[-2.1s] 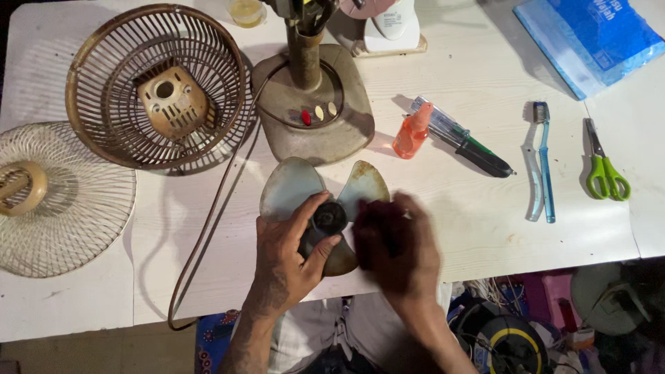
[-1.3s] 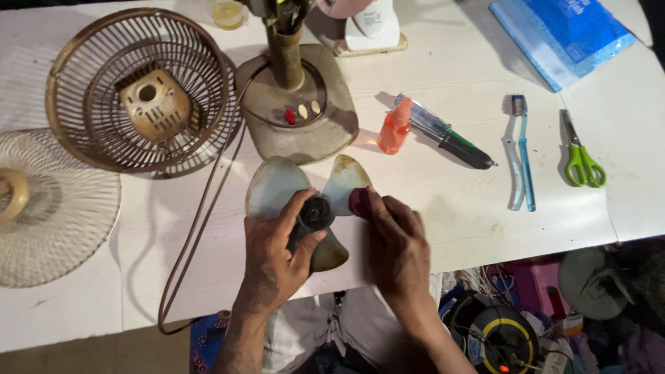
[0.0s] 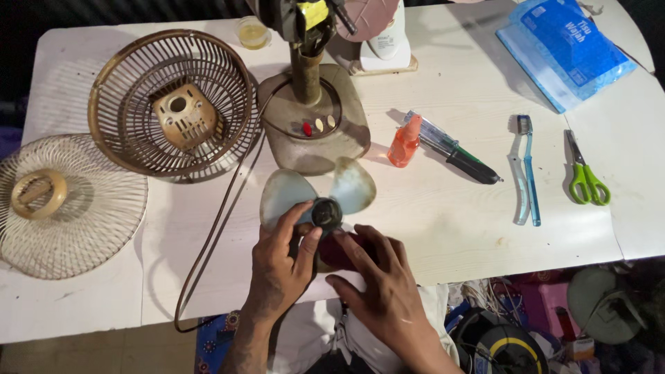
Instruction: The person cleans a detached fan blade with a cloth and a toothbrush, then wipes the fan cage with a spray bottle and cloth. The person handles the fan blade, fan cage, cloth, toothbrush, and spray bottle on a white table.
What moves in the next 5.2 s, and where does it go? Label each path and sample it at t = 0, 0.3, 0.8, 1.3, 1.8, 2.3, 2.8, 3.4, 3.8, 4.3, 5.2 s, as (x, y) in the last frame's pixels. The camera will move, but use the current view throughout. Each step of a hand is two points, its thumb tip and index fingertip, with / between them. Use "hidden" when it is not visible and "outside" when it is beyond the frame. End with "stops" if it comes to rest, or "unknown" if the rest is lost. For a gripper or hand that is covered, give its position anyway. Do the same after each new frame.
pale blue three-blade fan propeller: (326, 213) (321, 198) (325, 200) (341, 202) (341, 207) (339, 208) (337, 206) (338, 209) (342, 216) stops
maroon cloth: (341, 249) (352, 236) (366, 234) (388, 220) (375, 239) (380, 230) (377, 229) (389, 189) (398, 209) (396, 214) (404, 217)
left hand: (318, 230)/(309, 203) (283, 233)/(279, 226) (315, 220)/(306, 179) (348, 227)/(351, 172) (348, 225)/(338, 184) (347, 224)/(337, 185) (345, 222)/(335, 185) (345, 227)/(335, 189) (351, 233)/(344, 198) stops
right hand: (337, 284)/(341, 235) (352, 256)/(342, 223) (371, 258)/(355, 220) (378, 241)/(378, 206) (367, 250)/(362, 223) (360, 238)/(352, 217) (356, 237)/(352, 212) (389, 189)/(393, 172) (389, 203)/(390, 203) (381, 213)/(383, 210) (419, 195)/(397, 212)

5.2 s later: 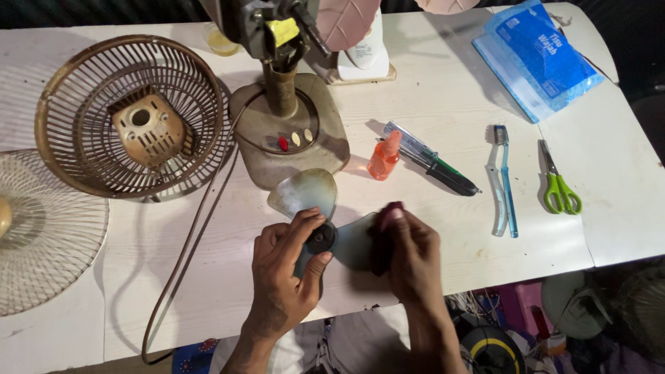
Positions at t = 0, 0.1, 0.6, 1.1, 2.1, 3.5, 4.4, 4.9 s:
pale blue three-blade fan propeller: (320, 237) (318, 237) (322, 240) (311, 230) (289, 223) (322, 228) stops
maroon cloth: (384, 235) (387, 241) (379, 229) (385, 240) (391, 236) (404, 236) (346, 237) (328, 267)
left hand: (331, 253)/(320, 219) (329, 253)/(318, 218) (334, 256)/(322, 222) (324, 249)/(307, 213) (303, 236)/(277, 207) (322, 270)/(309, 231) (325, 249)/(322, 209) (290, 257)/(256, 211)
right hand: (399, 213)/(377, 230) (402, 212)/(380, 228) (384, 209)/(373, 230) (380, 231)/(393, 192) (395, 242)/(385, 222) (408, 252)/(416, 233) (344, 257)/(349, 222) (342, 284)/(332, 255)

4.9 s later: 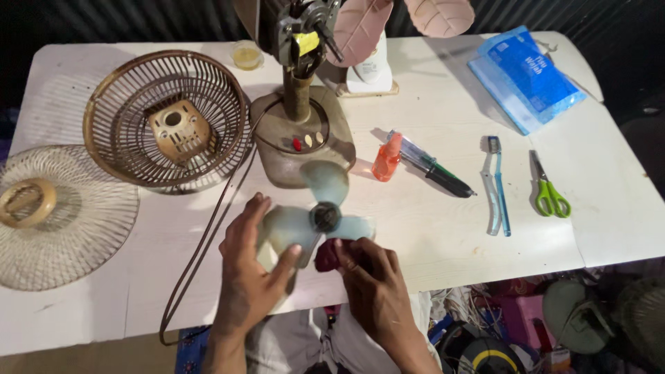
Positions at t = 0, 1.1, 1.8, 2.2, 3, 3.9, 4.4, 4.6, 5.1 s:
pale blue three-blade fan propeller: (325, 217) (329, 208) (339, 247) (311, 238) (303, 222) (331, 222) stops
maroon cloth: (332, 255) (408, 254) (399, 256) (374, 252) (407, 238) (358, 240) (360, 246) (361, 259) (372, 242)
left hand: (298, 243)/(269, 201) (327, 244)/(343, 193) (314, 260)/(335, 237) (336, 256)/(296, 180) (320, 243)/(301, 197) (324, 235)/(336, 205) (334, 239)/(335, 206) (340, 240)/(336, 206) (333, 241)/(344, 215)
right hand: (345, 272)/(336, 243) (417, 251)/(423, 236) (393, 241)/(384, 239) (364, 237)/(359, 244) (413, 231)/(422, 227) (348, 260)/(354, 219) (358, 277)/(354, 231) (359, 286)/(359, 244) (362, 262)/(372, 228)

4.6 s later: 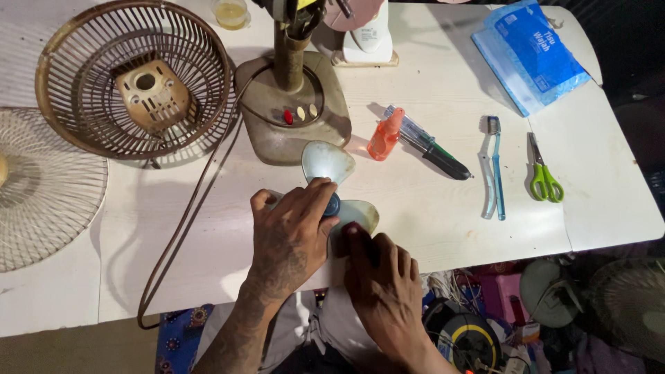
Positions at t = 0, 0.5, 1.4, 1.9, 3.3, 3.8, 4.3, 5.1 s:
pale blue three-blade fan propeller: (326, 205) (324, 203) (317, 210) (317, 210) (316, 215) (314, 210) (317, 209) (317, 215)
maroon cloth: (356, 241) (368, 223) (368, 224) (368, 223) (373, 223) (355, 238) (356, 243) (375, 223)
left hand: (335, 220)/(333, 184) (327, 221)/(341, 194) (331, 229)/(340, 201) stops
right hand: (352, 268)/(355, 225) (356, 244)/(368, 208) (355, 250)/(370, 212) (356, 246)/(373, 215) (358, 246)/(374, 216) (340, 269)/(343, 230) (347, 270)/(344, 236) (373, 243)/(377, 214)

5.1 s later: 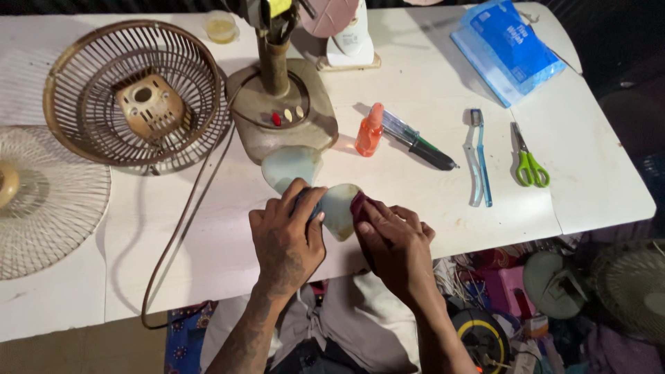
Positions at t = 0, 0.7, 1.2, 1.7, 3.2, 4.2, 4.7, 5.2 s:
pale blue three-blade fan propeller: (308, 204) (312, 205) (315, 205) (314, 204) (315, 199) (298, 186) (298, 189) (298, 195)
maroon cloth: (364, 210) (351, 212) (357, 209) (330, 204) (336, 213) (337, 198) (332, 214) (337, 198)
left hand: (320, 218)/(323, 189) (317, 227)/(303, 179) (321, 223)/(310, 182) (315, 223)/(308, 184) (313, 224)/(302, 190) (302, 222)/(292, 185) (307, 200)/(306, 171) (301, 202)/(300, 175)
right hand: (363, 229)/(365, 202) (346, 241)/(334, 205) (353, 236)/(340, 200) (331, 221)/(321, 190) (321, 212)/(336, 194) (337, 193)/(340, 173) (344, 209)/(343, 190) (322, 237)/(313, 199)

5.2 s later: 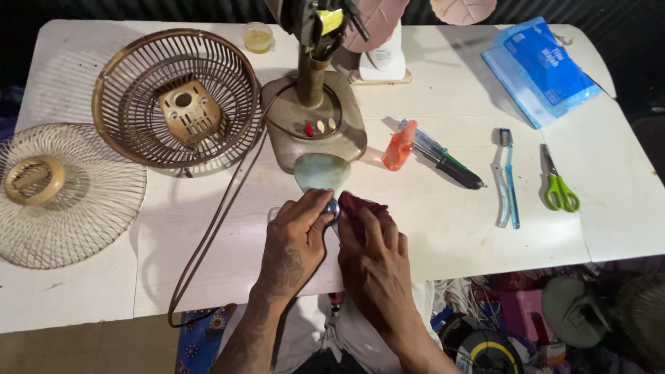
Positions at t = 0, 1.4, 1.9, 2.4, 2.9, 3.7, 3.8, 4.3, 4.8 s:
pale blue three-blade fan propeller: (327, 209) (332, 221) (332, 221) (331, 219) (331, 219) (324, 208) (324, 208) (325, 195) (323, 197)
maroon cloth: (364, 214) (386, 227) (377, 209) (375, 227) (380, 227) (377, 238) (385, 235) (363, 219) (381, 211)
left hand: (330, 216)/(330, 190) (342, 227)/(334, 206) (341, 228)/(334, 205) (338, 227)/(334, 203) (340, 226)/(332, 203) (337, 218)/(319, 193) (329, 218)/(317, 194) (335, 207)/(329, 180) (333, 210)/(324, 183)
right hand: (347, 251)/(341, 213) (353, 265)/(362, 226) (349, 246)/(352, 204) (357, 261)/(351, 215) (365, 276)/(346, 232) (366, 271)/(361, 256) (382, 256)/(374, 239) (343, 256)/(340, 221) (353, 247)/(356, 211)

